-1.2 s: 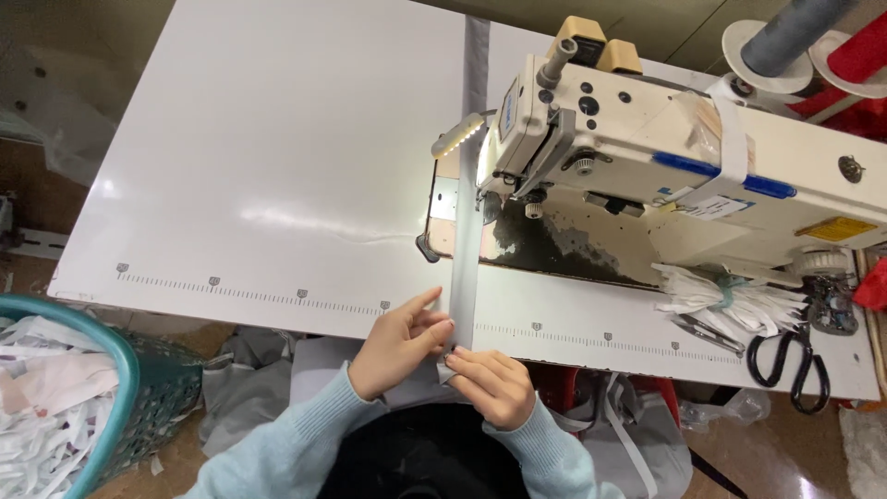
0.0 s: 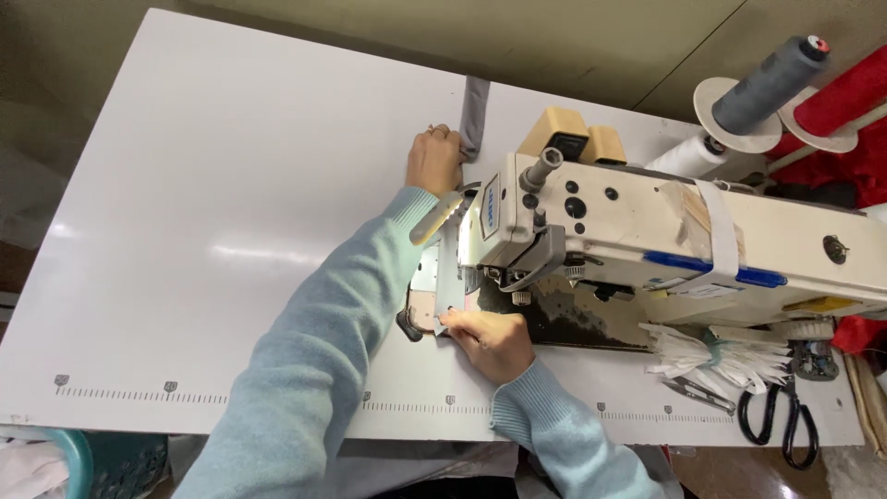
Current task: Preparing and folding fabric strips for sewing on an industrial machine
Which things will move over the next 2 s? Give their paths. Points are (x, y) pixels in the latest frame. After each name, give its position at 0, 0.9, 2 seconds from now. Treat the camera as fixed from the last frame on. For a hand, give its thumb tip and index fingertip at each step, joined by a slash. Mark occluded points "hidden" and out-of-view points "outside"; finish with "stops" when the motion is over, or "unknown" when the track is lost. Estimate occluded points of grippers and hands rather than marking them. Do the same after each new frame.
long gray fabric strip: (455, 238) (394, 316) (431, 282)
left hand: (461, 153)/(456, 148) (415, 226)/(420, 203) (446, 477)/(466, 473)
right hand: (450, 324)/(449, 331) outside (490, 416)/(481, 375)

